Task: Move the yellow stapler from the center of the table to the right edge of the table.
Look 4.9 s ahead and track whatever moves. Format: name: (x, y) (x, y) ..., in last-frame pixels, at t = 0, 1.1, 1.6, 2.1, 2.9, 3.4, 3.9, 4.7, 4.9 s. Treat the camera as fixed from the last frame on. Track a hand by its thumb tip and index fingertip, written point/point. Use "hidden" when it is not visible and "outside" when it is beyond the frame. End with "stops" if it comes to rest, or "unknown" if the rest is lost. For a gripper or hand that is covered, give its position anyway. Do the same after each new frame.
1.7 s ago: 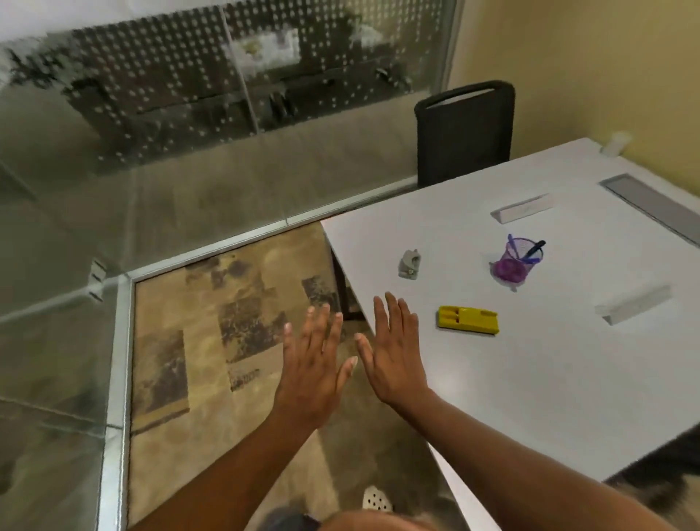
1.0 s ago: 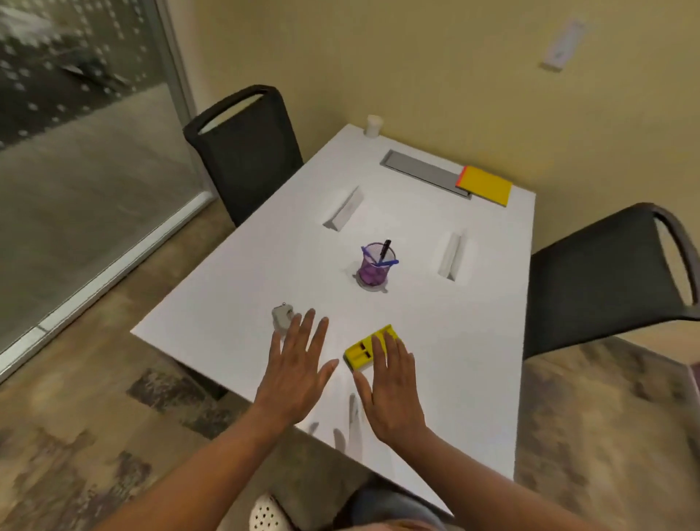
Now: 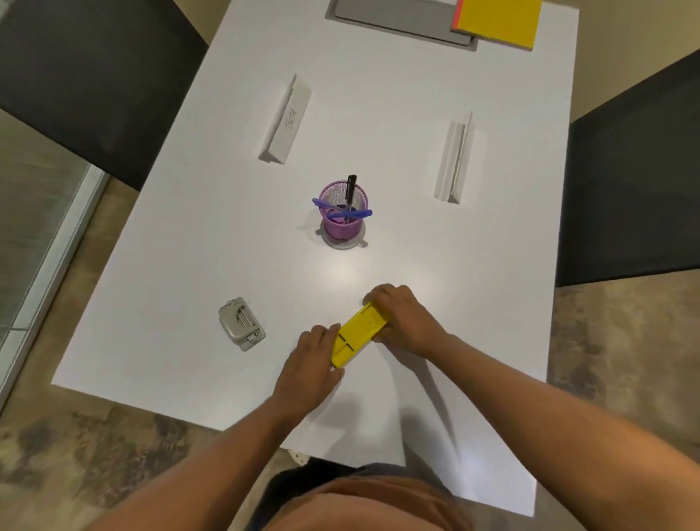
yellow stapler: (359, 333) (458, 499) outside outside outside outside outside outside outside
left hand: (344, 365)/(337, 322) (437, 481)/(435, 473) outside outside outside outside outside outside outside
right hand: (372, 340)/(366, 305) (486, 525)/(487, 510) outside outside outside outside outside outside outside

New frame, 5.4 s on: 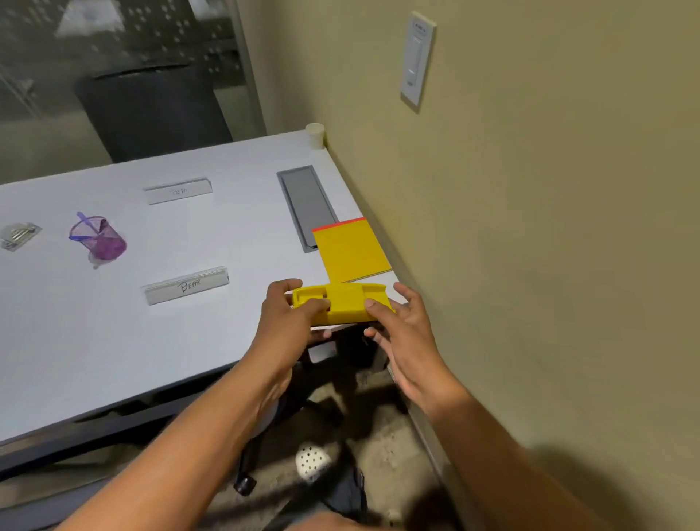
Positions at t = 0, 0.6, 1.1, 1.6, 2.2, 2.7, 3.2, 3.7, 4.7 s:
yellow stapler: (345, 303) (310, 237) (305, 234) (328, 205) (335, 210) stops
left hand: (321, 298)/(302, 280) (269, 233)/(271, 231) (273, 238)/(273, 241) (304, 206)/(304, 208) (314, 210)/(311, 212) (317, 209)/(316, 214) (298, 210)/(294, 213) (282, 224)/(280, 212) outside
right hand: (367, 301)/(388, 283) (332, 233)/(340, 224) (326, 224)/(329, 218) (351, 198)/(349, 196) (359, 205)/(357, 203) (359, 205)/(357, 205) (341, 213)/(340, 202) (308, 247)/(303, 222) outside

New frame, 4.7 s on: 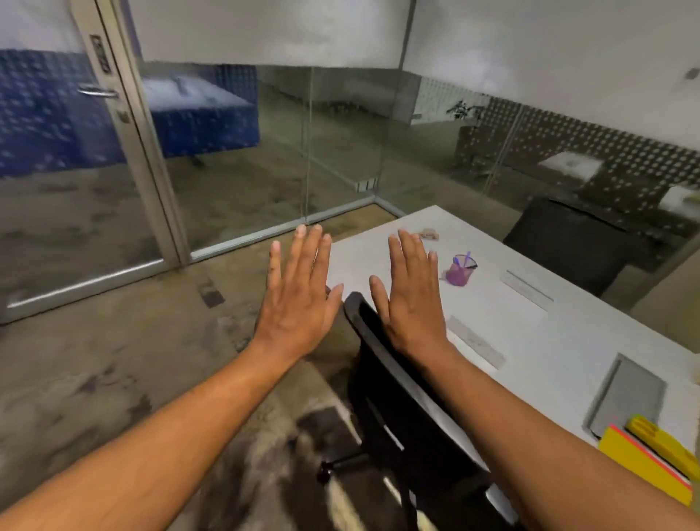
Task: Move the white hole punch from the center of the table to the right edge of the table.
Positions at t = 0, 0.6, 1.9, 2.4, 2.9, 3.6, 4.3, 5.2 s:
left hand: (339, 284)/(321, 235) (53, 277)/(14, 227) (190, 159)/(182, 134) (254, 147)/(255, 128) (324, 141)/(329, 127) (396, 149)/(409, 142) (438, 187)/(456, 189) (436, 227)/(437, 234)
right hand: (379, 276)/(398, 239) (100, 265)/(124, 224) (207, 157)/(222, 144) (263, 139)/(280, 133) (332, 141)/(348, 139) (398, 153)/(415, 152) (437, 184)/(452, 192) (426, 227)/(425, 233)

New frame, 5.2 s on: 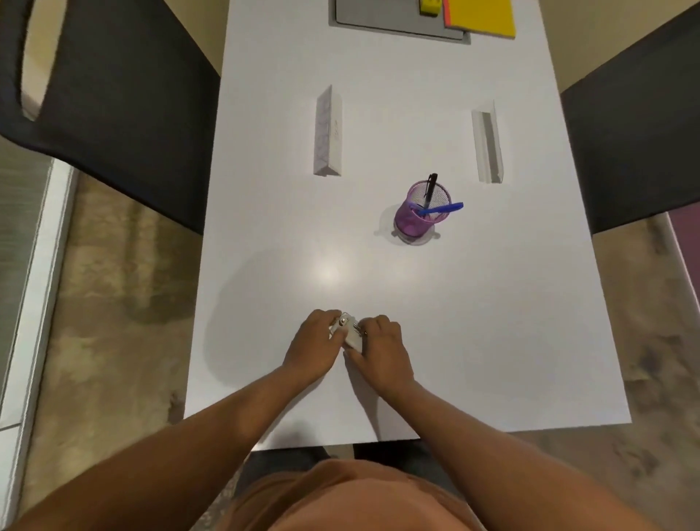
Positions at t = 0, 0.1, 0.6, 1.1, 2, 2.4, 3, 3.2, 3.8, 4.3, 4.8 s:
white hole punch: (349, 332) (348, 332) (355, 332) (506, 411) outside outside outside outside outside outside outside
left hand: (340, 328)/(342, 317) (340, 328)/(344, 318) (363, 316)/(360, 309) (515, 389)/(514, 382) outside outside outside outside outside outside outside
right hand: (349, 350)/(360, 337) (349, 347)/(361, 337) (348, 350)/(358, 328) (512, 410)/(524, 401) outside outside outside outside outside outside outside

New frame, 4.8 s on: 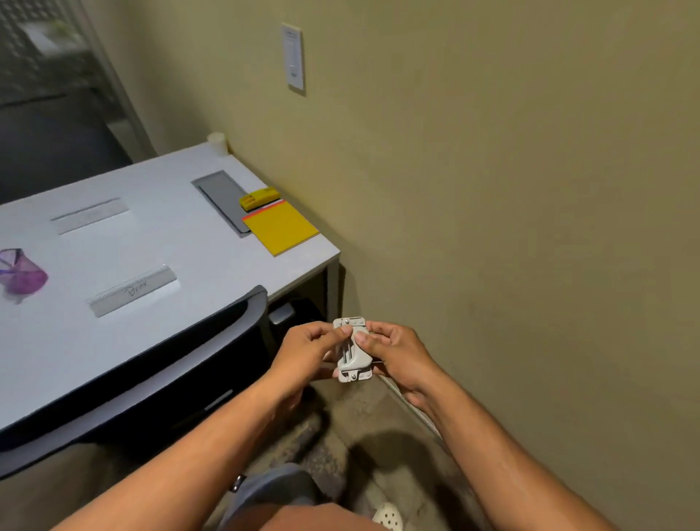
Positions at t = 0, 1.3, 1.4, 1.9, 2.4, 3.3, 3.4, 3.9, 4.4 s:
white hole punch: (352, 350) (243, 179) (244, 179) (242, 191) (235, 170) (246, 185) stops
left hand: (350, 328)/(352, 338) (234, 173)/(233, 181) (236, 176)/(233, 184) (223, 212)/(231, 222) (237, 239)/(225, 235) stops
right hand: (355, 336)/(348, 328) (236, 189)/(238, 177) (239, 192)/(238, 179) (241, 203)/(242, 193) (239, 181)/(236, 169) (241, 190)/(252, 181) (241, 190)/(252, 182) (243, 191)/(252, 183) (231, 170)/(235, 163)

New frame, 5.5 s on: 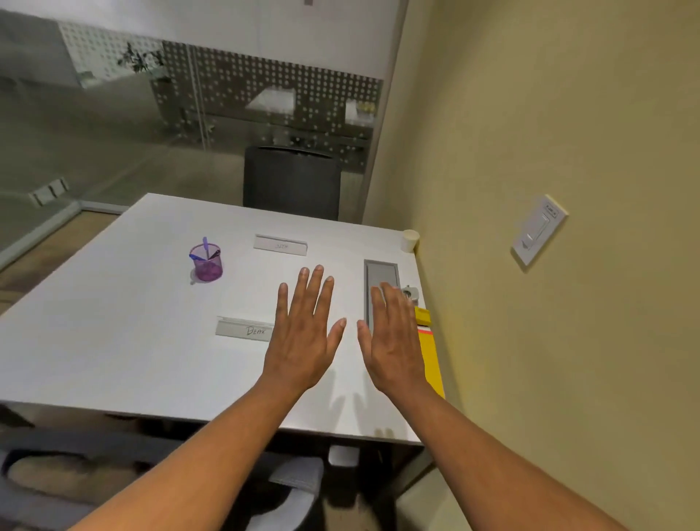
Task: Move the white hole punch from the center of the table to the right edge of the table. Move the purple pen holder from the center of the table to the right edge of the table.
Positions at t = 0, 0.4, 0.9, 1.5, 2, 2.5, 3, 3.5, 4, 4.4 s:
left hand: (342, 318)/(325, 276) (240, 366)/(203, 312) outside unknown
right hand: (365, 320)/(377, 288) (282, 357)/(302, 308) outside unknown

